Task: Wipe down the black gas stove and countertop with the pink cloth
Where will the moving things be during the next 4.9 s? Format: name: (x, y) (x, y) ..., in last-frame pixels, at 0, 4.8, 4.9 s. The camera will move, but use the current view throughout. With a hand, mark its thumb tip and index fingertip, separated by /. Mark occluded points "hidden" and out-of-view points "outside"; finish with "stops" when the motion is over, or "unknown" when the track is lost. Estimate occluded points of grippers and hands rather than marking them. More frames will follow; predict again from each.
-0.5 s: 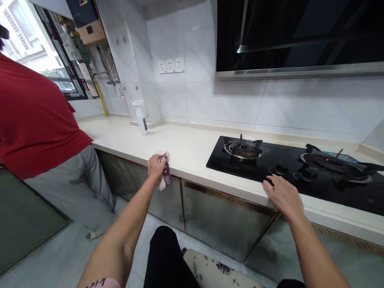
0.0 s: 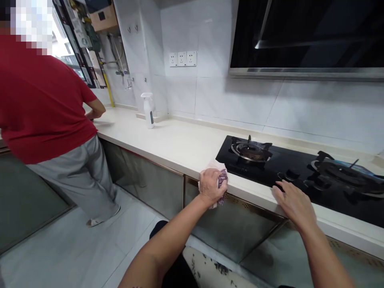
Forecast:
pink and purple cloth: (217, 181) (251, 195) (250, 197)
left hand: (225, 181)/(224, 175) (257, 184)/(259, 187) (254, 187)/(254, 188)

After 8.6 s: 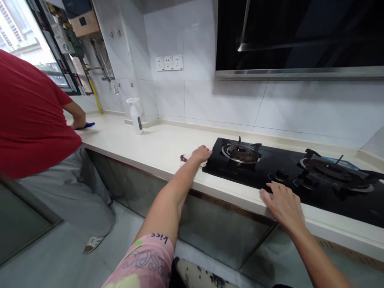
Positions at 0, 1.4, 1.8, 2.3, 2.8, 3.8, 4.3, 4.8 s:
pink and purple cloth: (194, 158) (176, 171) (249, 194) (217, 168) (213, 167) (165, 163) (193, 175) (246, 188)
left hand: (208, 152)/(206, 152) (179, 162)/(179, 165) (267, 202)/(259, 198) (220, 147)/(218, 149) (224, 167)/(220, 162) (167, 155)/(169, 156) (197, 173)/(196, 173) (264, 199)/(257, 190)
right hand: (264, 189)/(266, 185) (263, 189)/(264, 184) (267, 189)/(264, 184) (264, 188)/(263, 183) (263, 187)/(263, 183) (263, 189)/(263, 185) (260, 187)/(263, 184) (272, 186)/(265, 181)

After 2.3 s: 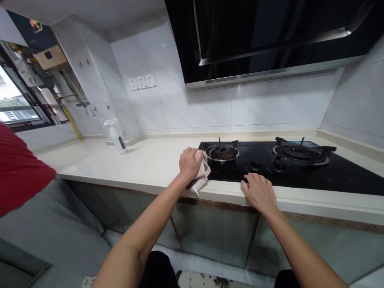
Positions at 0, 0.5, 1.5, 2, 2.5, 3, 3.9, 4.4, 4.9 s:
pink and purple cloth: (200, 172) (198, 172) (152, 178) (179, 184) (229, 186) (211, 188) (353, 203) (247, 189) (244, 190)
left hand: (199, 153)/(199, 154) (208, 170)/(205, 166) (153, 170)/(155, 170) (183, 181)/(183, 181) (244, 192)/(239, 185) (191, 167)/(194, 164) (190, 169)/(188, 171) (193, 169)/(188, 170) (190, 168)/(187, 169)
right hand: (245, 182)/(244, 178) (244, 181)/(244, 178) (243, 183)/(244, 180) (241, 182)/(244, 179) (249, 179)/(245, 175) (198, 188)/(203, 181) (348, 183)/(351, 184) (242, 183)/(242, 182) (237, 182)/(236, 179)

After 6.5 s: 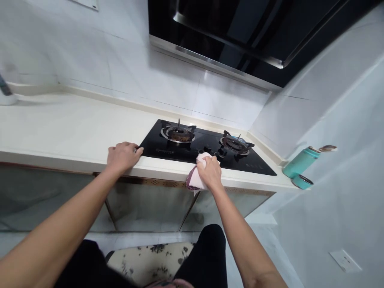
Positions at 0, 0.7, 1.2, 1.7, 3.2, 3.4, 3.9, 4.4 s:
pink and purple cloth: (199, 174) (194, 176) (177, 173) (163, 170) (228, 176) (203, 174) (160, 166) (239, 176)
left hand: (142, 148)/(137, 149) (141, 151)/(140, 153) (147, 155)/(144, 155) (146, 149)/(143, 151) (116, 145)/(114, 147) (119, 144)/(115, 147) (112, 143)/(109, 145) (112, 143)/(107, 145)
right hand: (199, 162)/(200, 162) (189, 158)/(187, 162) unknown

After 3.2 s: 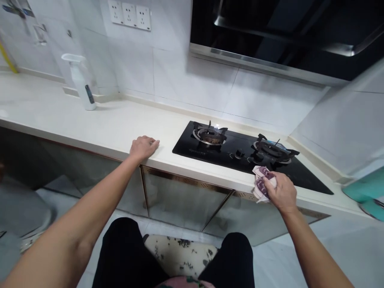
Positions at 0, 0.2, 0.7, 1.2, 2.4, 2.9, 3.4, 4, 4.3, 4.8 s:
pink and purple cloth: (263, 183) (235, 177) (193, 164) (277, 186) (270, 165) (261, 155) (238, 147) (226, 147) (222, 149) (219, 154)
right hand: (265, 179)/(268, 174) (235, 172)/(238, 169) (187, 179)/(190, 161) (277, 188)/(280, 179) (267, 160)/(272, 156) (253, 152)/(256, 149) (234, 149)/(234, 143) (226, 152)/(224, 145) (222, 154)/(219, 147) (220, 162)/(219, 154)

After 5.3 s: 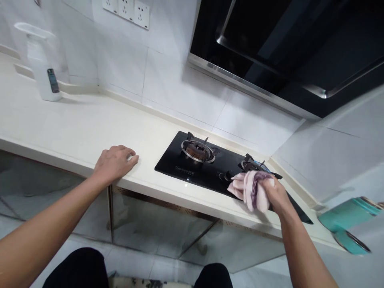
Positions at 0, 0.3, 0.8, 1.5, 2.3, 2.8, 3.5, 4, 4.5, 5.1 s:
pink and purple cloth: (252, 190) (237, 174) (235, 176) (234, 201) (247, 199) (301, 218) (210, 194) (203, 197) (233, 214) (167, 191)
right hand: (260, 179)/(257, 175) (237, 161)/(243, 159) (239, 172)/(238, 170) (242, 194)/(242, 192) (238, 195)/(237, 188) (296, 211)/(297, 209) (193, 188)/(199, 184) (231, 186)/(225, 182) (251, 192)/(240, 191) (243, 194)/(239, 195)

